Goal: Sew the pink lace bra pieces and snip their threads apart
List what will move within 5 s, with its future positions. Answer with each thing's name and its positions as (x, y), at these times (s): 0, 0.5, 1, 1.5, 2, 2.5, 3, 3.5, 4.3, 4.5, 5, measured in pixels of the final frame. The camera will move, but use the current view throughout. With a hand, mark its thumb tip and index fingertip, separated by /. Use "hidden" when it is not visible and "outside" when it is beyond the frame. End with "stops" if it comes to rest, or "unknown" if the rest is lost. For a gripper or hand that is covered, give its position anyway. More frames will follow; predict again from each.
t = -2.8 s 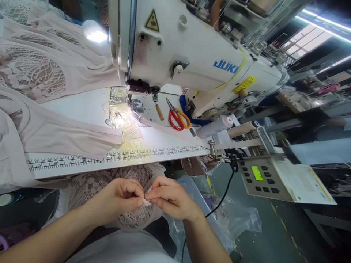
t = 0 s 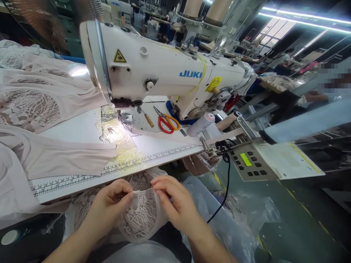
sewing needle with white thread: (151, 187) (142, 187) (146, 183) (140, 189) (140, 189) (138, 190) (139, 192) (139, 194) (139, 194) (138, 194) (140, 197)
left hand: (134, 192)/(132, 199) (137, 193)/(138, 195) (136, 190)/(137, 194) (136, 191)/(138, 193) (136, 191)/(137, 194) (133, 190)/(139, 192) (132, 195)/(139, 194) (131, 193)/(136, 193) (132, 193)/(138, 194) (131, 192)/(137, 193) (130, 192)/(135, 192)
right hand: (165, 192)/(157, 194) (146, 187)/(139, 189) (153, 185)/(143, 186) (146, 192)/(140, 193) (145, 192)/(138, 194) (145, 194)/(140, 199) (143, 195)/(138, 199) (144, 197)/(140, 204) (143, 196)/(139, 201) (143, 196)/(139, 202) (144, 198)/(145, 205)

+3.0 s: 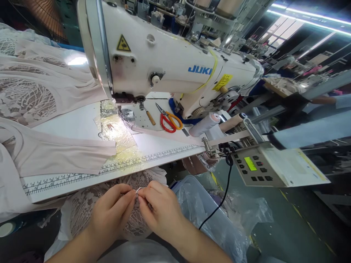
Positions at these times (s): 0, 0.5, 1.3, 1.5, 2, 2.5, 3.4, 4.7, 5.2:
pale pink lace bra: (135, 218) (135, 218) (136, 218) (136, 218) (135, 217) (135, 220) (134, 222) (142, 206) (138, 205)
sewing needle with white thread: (138, 194) (138, 196) (138, 195) (137, 195) (139, 198) (137, 197) (139, 201) hidden hidden
left hand: (131, 197)/(138, 196) (129, 194)/(135, 195) (131, 194)/(137, 196) (130, 193)/(136, 195) (129, 193)/(134, 194) (129, 197)/(135, 197) (131, 203)/(136, 203) (136, 218)/(143, 222) (141, 235)/(148, 239)
right hand: (142, 197)/(137, 201) (143, 199)/(139, 206) (143, 198)/(138, 203) (142, 199)/(138, 204) (144, 200)/(144, 207) (141, 199)/(138, 205) (144, 205)/(145, 215) unknown

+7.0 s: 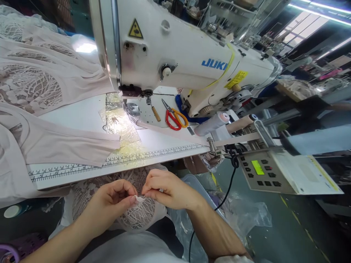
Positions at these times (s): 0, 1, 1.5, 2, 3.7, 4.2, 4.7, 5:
sewing needle with white thread: (141, 195) (142, 198) (142, 196) (142, 194) hidden hidden (201, 187) (140, 185)
left hand: (137, 196)/(133, 200) (144, 203)/(138, 201) (143, 201)/(139, 206) (142, 198)/(139, 205) (122, 185)/(126, 192) (126, 183)/(128, 190) (141, 186)/(136, 191) (142, 189)/(138, 192)

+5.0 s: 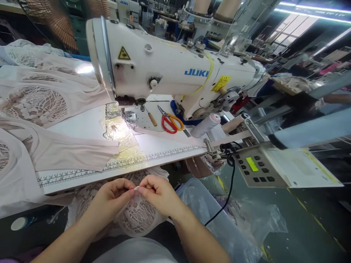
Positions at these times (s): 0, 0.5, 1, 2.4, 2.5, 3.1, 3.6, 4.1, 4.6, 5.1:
pale pink lace bra: (138, 212) (134, 212) (134, 209) (132, 215) (131, 215) (129, 217) (136, 216) (136, 217) (134, 213) (131, 221)
sewing needle with white thread: (138, 188) (137, 187) (148, 176) (133, 190) (133, 191) (134, 201) (134, 200) (131, 195) (127, 185) (134, 196)
left hand: (139, 190)/(136, 193) (133, 192)/(134, 193) (131, 185)/(127, 193) (127, 190)/(131, 194) (126, 190)/(131, 193) (122, 196)/(129, 195) (125, 204)/(134, 203) (129, 205)/(135, 205) (126, 193)/(130, 196) (127, 197)/(131, 199)
right hand: (137, 190)/(139, 193) (135, 189)/(141, 194) (150, 180)/(146, 178) (138, 195)/(133, 198) (137, 195)/(133, 199) (139, 204)/(138, 213) (145, 192)/(141, 191) (134, 197)/(133, 200) (144, 197)/(141, 197) (140, 199)/(137, 205)

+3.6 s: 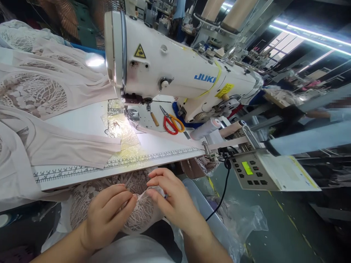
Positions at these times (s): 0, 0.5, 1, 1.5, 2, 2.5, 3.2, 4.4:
pale pink lace bra: (139, 215) (140, 216) (138, 212) (135, 219) (135, 217) stops
sewing needle with white thread: (137, 199) (135, 193) (131, 183) (137, 195) stops
left hand: (128, 202)/(137, 202) (132, 203)/(138, 203) (129, 191)/(134, 195) (130, 195)/(135, 197) (129, 194)/(133, 196) (129, 191)/(133, 194) (128, 191)/(132, 195) (130, 196)/(132, 197)
right hand: (148, 191)/(145, 190) (138, 196)/(138, 199) (148, 195)/(145, 195) (143, 197)/(140, 203) (141, 197)/(138, 203) (144, 200)/(136, 203) (145, 201)/(136, 204) (141, 200)/(135, 204)

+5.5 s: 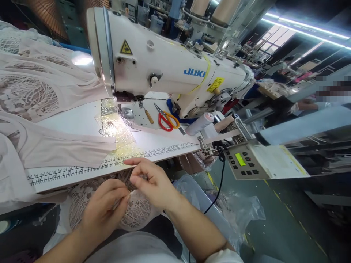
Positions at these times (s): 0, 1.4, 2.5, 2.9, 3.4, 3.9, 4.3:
pale pink lace bra: (136, 210) (127, 213) (120, 220) (114, 225) (122, 223) stops
sewing needle with white thread: (130, 180) hidden (121, 201) (115, 205) (114, 195) (116, 197) (121, 176)
left hand: (126, 194)/(130, 199) (126, 194)/(121, 201) (124, 205)/(127, 196) (116, 203)/(122, 193) (123, 207)/(121, 205) (121, 200)/(123, 200) (108, 192)/(111, 194)

